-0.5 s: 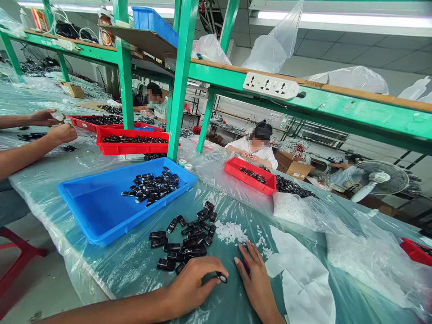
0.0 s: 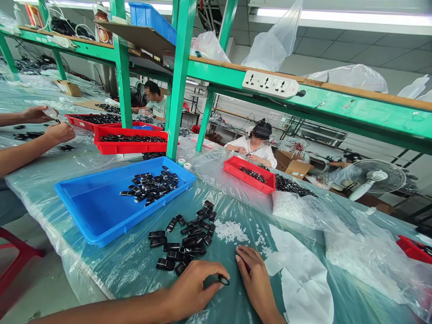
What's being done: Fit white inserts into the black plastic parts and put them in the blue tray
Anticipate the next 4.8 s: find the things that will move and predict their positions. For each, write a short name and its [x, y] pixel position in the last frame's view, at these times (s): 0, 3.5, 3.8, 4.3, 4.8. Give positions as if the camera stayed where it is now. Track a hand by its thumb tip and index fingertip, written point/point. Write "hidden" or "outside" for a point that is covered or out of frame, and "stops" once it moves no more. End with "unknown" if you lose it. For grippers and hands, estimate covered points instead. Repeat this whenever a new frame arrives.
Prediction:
pink-handled pick tool: hidden [269, 272] [247, 263] hidden hidden
black plastic part: [220, 279] [237, 266] [238, 276] stops
left hand: [223, 288]/[231, 283] [240, 272]/[248, 270] [242, 285]/[252, 280] [241, 288]/[250, 283] [241, 286]/[247, 281]
right hand: [239, 256]/[235, 248] [267, 278]/[264, 268] [255, 266]/[255, 260] [246, 256]/[242, 251] [243, 238]/[238, 238]

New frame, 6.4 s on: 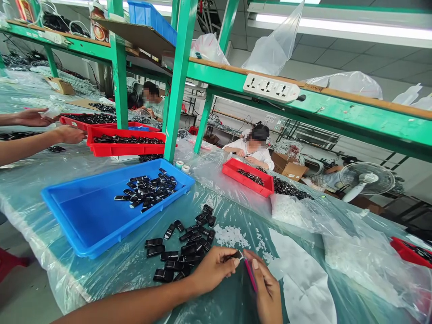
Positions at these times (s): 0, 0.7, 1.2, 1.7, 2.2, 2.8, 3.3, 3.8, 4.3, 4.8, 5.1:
black plastic part: [234, 257] [231, 253] [234, 260] [236, 265] [234, 270] [171, 186] hidden hidden hidden hidden hidden
black plastic part: hidden hidden hidden hidden hidden hidden hidden [214, 226] [224, 237] stops
left hand: [242, 260]/[242, 271] [241, 256]/[241, 257] [242, 265]/[245, 267] [245, 271]/[247, 273] [237, 276]/[244, 278] [176, 178]/[173, 166] [183, 231]/[187, 232] [219, 218]/[220, 222] [232, 230]/[230, 230] [230, 228]/[235, 231] [233, 244]/[236, 231]
right hand: [253, 263]/[244, 253] [240, 260]/[236, 261] [248, 260]/[244, 256] [249, 264]/[247, 259] [247, 265]/[248, 264] [252, 262]/[246, 259] [252, 263]/[244, 262] [256, 265]/[251, 261] [280, 260]/[289, 247] [273, 267]/[281, 257] [269, 259]/[273, 255]

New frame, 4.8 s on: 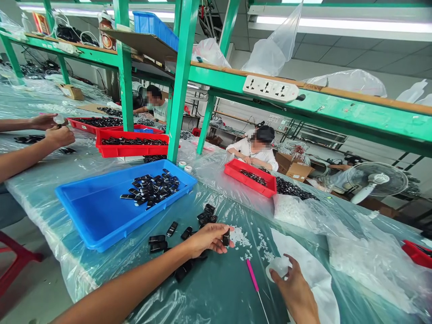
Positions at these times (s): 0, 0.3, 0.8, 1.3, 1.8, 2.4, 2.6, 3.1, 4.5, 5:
translucent glue bottle: [278, 268] [274, 259] [267, 261] [263, 267] [261, 273] [260, 276] [260, 277] [259, 280] [259, 276] [258, 276]
black plastic part: [226, 238] [226, 236] [231, 254] [231, 257] [230, 261] [230, 262] [229, 262] [229, 261] stops
left hand: [229, 226]/[235, 229] [233, 241]/[236, 229] [234, 264]/[242, 255] [235, 267]/[242, 259] [235, 270]/[242, 262] [235, 273]/[241, 264] [233, 273]/[238, 266] [234, 273]/[237, 265] [234, 266]/[243, 261] [233, 268]/[238, 263]
right hand: [273, 266]/[282, 256] [269, 257]/[274, 254] [273, 257]/[265, 250] [266, 256]/[262, 265] [256, 263]/[262, 266] [252, 267]/[260, 268] [251, 267]/[259, 270] [249, 269]/[258, 272] [252, 267]/[260, 269] [249, 269]/[256, 268]

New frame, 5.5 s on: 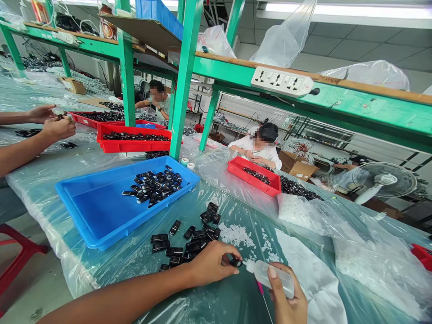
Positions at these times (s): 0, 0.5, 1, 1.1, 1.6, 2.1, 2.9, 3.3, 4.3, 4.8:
pink-handled pick tool: [260, 286] [260, 286] [260, 286] [260, 286] [260, 286] [260, 286] [260, 286] [265, 258] [268, 292] [279, 289]
translucent glue bottle: [271, 277] [270, 277] [265, 285] [265, 284] [275, 263] [279, 269] hidden hidden [285, 276] [285, 276]
black plastic part: [234, 261] [233, 261] [233, 261] [232, 261] [233, 260] [239, 268] [237, 283] [237, 283] [239, 272] [239, 269]
left hand: [241, 275]/[243, 264] [241, 274]/[238, 261] [239, 273]/[237, 262] [238, 272]/[236, 262] [242, 274]/[238, 261] [244, 285]/[244, 274] [240, 298]/[249, 292] [240, 296]/[249, 289] [242, 280]/[250, 276] [243, 278]/[249, 273]
right hand: [272, 263]/[273, 268] [269, 263]/[270, 268] [254, 274]/[263, 275] [256, 273]/[264, 274] [281, 262]/[277, 254] [274, 261]/[280, 258] [268, 272]/[268, 271] [264, 270]/[264, 266] [266, 295]/[266, 285] unknown

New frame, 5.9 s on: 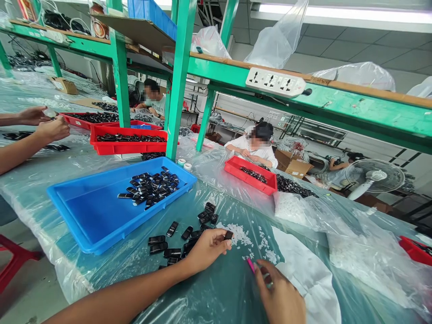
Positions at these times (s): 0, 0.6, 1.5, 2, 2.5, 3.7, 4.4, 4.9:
black plastic part: [228, 236] [228, 237] [237, 261] [235, 257] [234, 250] [237, 263] [235, 265] hidden
small white insert: hidden hidden [242, 259] [239, 260] [239, 249] hidden hidden hidden
left hand: [233, 241]/[234, 244] [234, 244]/[236, 246] [244, 271]/[238, 279] [241, 264]/[231, 277] [240, 256]/[242, 260] [244, 271]/[242, 276] [242, 272]/[241, 279] [202, 196]/[208, 190]
right hand: [256, 268]/[256, 264] [237, 247]/[230, 241] [245, 264]/[243, 258] [245, 260]/[239, 251] [244, 260]/[238, 259] [248, 260]/[241, 257] [246, 260]/[242, 256] [253, 259]/[249, 255]

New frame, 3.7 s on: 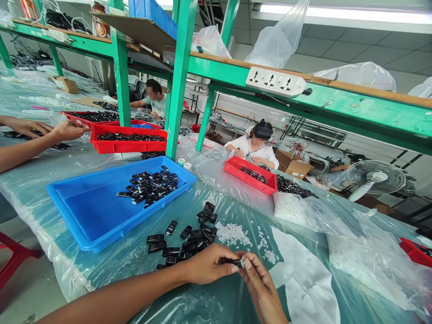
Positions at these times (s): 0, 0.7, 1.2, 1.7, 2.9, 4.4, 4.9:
pink-handled pick tool: hidden hidden hidden hidden [260, 281] hidden [249, 268]
black plastic part: hidden hidden hidden hidden [242, 259] [241, 247] [236, 251]
left hand: [242, 270]/[240, 276] [240, 272]/[239, 278] [201, 195]/[207, 189] [175, 221]/[175, 216] [252, 249]/[245, 250] [248, 257]/[250, 250] [245, 262]/[245, 255]
right hand: [247, 259]/[239, 257] [245, 260]/[241, 255] [252, 258]/[247, 255] [245, 262]/[241, 261] [245, 273]/[245, 262] [246, 262]/[243, 257] [260, 275]/[255, 280]

